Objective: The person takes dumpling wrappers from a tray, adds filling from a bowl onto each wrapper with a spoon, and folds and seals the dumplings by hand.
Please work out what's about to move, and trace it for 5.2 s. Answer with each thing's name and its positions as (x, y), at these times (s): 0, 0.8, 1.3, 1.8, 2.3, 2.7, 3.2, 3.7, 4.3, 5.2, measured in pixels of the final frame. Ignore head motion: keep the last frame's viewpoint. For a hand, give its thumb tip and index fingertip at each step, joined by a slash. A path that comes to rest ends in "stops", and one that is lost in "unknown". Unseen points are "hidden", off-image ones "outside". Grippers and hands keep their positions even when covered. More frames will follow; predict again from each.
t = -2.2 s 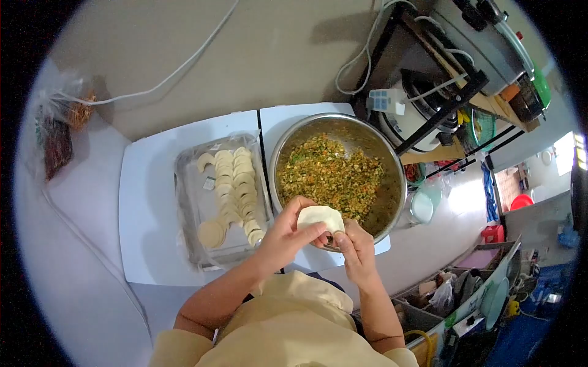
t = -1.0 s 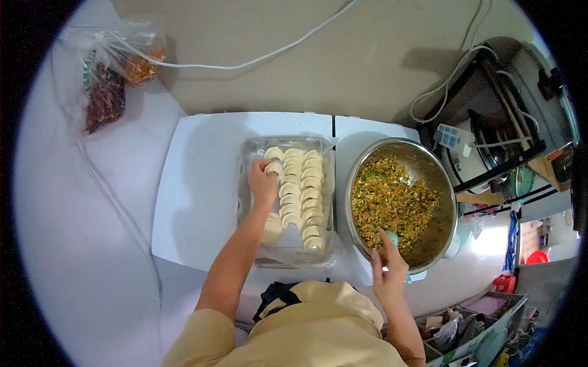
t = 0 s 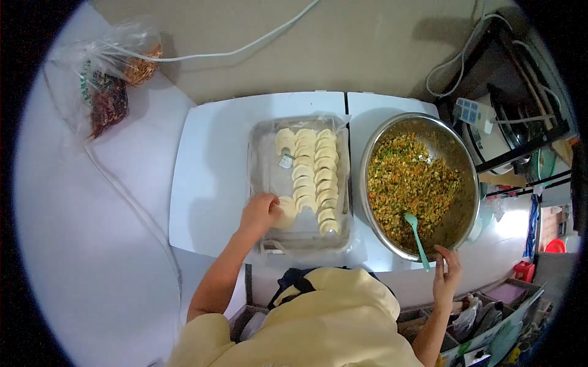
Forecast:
mint green plastic spoon: (418, 239) (437, 230) (408, 222) (419, 221) (445, 231) (433, 232) (453, 247) (444, 245) (472, 254) (472, 254)
pale dumpling wrapper: (284, 211) (287, 215) (309, 216) (343, 212) (404, 209) (409, 204) (410, 203) (410, 203) (430, 226) (436, 236)
left hand: (279, 212)/(274, 207) (278, 222)/(278, 213) (292, 205)/(299, 205) (334, 203)/(339, 198) (392, 198)/(403, 197) (399, 193)/(408, 194) (402, 194)/(409, 194) (403, 196)/(409, 193) (419, 208)/(429, 211) (429, 232)/(435, 222)
right hand: (442, 257)/(440, 246) (442, 244)/(440, 237) (413, 230)/(409, 224) (436, 224)/(423, 222) (454, 248)/(446, 238) (412, 264)/(420, 246) (437, 270)/(442, 260) (426, 258)/(431, 249) (435, 249)/(437, 233) (427, 248)/(434, 242)

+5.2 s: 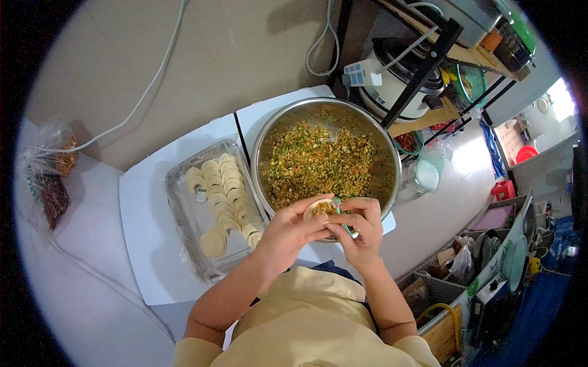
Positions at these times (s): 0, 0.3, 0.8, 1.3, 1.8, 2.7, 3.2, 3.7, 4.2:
left hand: (318, 211)/(329, 197) (328, 232)/(332, 200) (325, 227)/(331, 205) (321, 223)/(325, 198) (322, 228)/(328, 207) (315, 217)/(324, 200) (319, 220)/(327, 208) (320, 214)/(324, 200) (323, 218)/(318, 208)
right hand: (330, 226)/(333, 218) (333, 226)/(337, 207) (330, 224)/(332, 211) (333, 226)/(341, 207) (329, 224)/(337, 214) (341, 211)/(342, 198) (334, 216)/(338, 202) (338, 210)/(337, 201) (335, 214)/(337, 209)

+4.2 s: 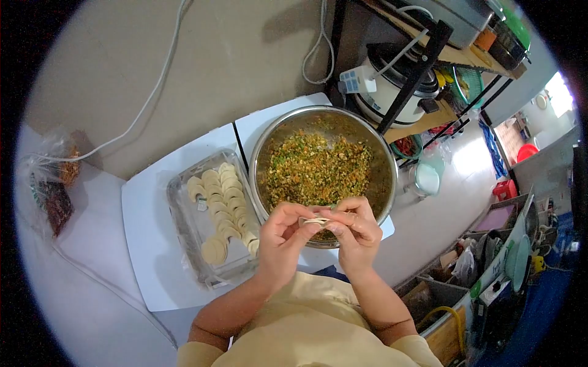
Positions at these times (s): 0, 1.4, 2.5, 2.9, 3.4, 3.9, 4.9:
pale dumpling wrapper: (315, 221) (315, 230) (325, 229) (326, 233) (322, 236) (323, 242) (312, 225)
left hand: (316, 225)/(311, 216) (325, 235)/(317, 197) (331, 236)/(337, 230) (329, 235)/(336, 232) (325, 234)/(333, 233) (327, 241)/(333, 243) (313, 231)/(316, 217)

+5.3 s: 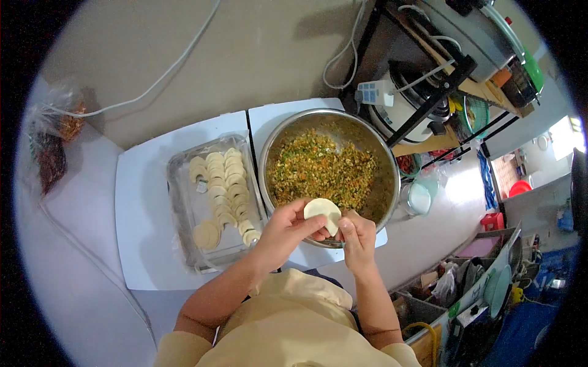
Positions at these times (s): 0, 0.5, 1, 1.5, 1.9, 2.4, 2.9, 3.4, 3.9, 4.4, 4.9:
mint green plastic spoon: (336, 228) (336, 228) (336, 228) (336, 228) (336, 228) (336, 228) (336, 229) (352, 216) (322, 215) (329, 202) (341, 214)
pale dumpling wrapper: (322, 214) (317, 210) (248, 194) (204, 183) (199, 180) stops
pale dumpling wrapper: (207, 235) (207, 235) (207, 235) (207, 235) (207, 235) (207, 235) (209, 234) (204, 232) (234, 221) (261, 209) (310, 194)
left hand: (324, 219)/(327, 213) (318, 213)/(317, 199) (305, 217)/(310, 190) (210, 185)/(207, 177) (196, 183)/(192, 179) (194, 208)/(194, 204) (199, 232)/(195, 228) (196, 234)/(197, 228) (222, 214)/(231, 207) (258, 207)/(266, 199) (297, 187)/(313, 183)
right hand: (338, 220)/(338, 232) (333, 220)/(329, 228) (303, 212)/(305, 199) (299, 230)/(296, 207) (367, 222)/(368, 207) (369, 237)/(366, 222) (346, 251)/(341, 236) (368, 224)/(363, 219) (334, 216)/(328, 215) (355, 201)/(343, 201) (350, 237)/(348, 223)

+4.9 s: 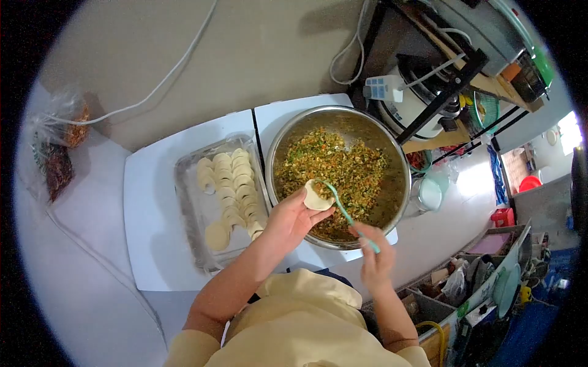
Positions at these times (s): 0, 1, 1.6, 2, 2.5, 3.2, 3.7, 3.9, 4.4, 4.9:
mint green plastic spoon: (349, 218) (362, 214) (359, 215) stops
pale dumpling wrapper: (319, 195) (311, 194) (338, 220) (345, 234) (346, 241) (348, 242) (347, 237) (349, 231) (342, 228) (336, 230)
left hand: (305, 189)/(321, 184) (296, 184)/(312, 181) (322, 226)/(345, 203) (346, 259)/(353, 217) (341, 255)/(353, 222) (347, 255)/(357, 226) (348, 244)/(357, 227) (347, 239)/(353, 213) (347, 238)/(342, 195) (343, 236)/(340, 189)
right hand: (359, 241)/(358, 226) (366, 258)/(368, 240) (354, 249)/(356, 236) (353, 246)/(355, 238) (346, 256)/(343, 242) (352, 251)/(359, 239) (351, 240)/(366, 231) (352, 234)/(360, 220) (351, 227)/(352, 221) (343, 228)/(343, 219)

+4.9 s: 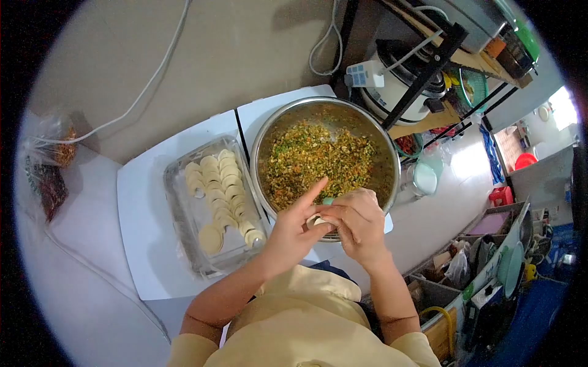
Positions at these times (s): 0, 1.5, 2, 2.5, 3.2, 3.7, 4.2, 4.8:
pale dumpling wrapper: (320, 221) (328, 210) (330, 214) (326, 209) (325, 216) (326, 219) (326, 217) (321, 214)
left hand: (330, 227)/(322, 179) (329, 222)/(332, 197) (329, 228)/(334, 203) (330, 219)/(334, 200) (332, 223)/(328, 206) (334, 229)/(332, 209) stops
right hand: (328, 219)/(326, 210) (347, 220)/(354, 206) (348, 219)/(348, 210) (349, 205)/(346, 204) (342, 211)/(343, 197) (342, 214)/(340, 201) (338, 211)/(335, 206) (333, 214)/(334, 206)

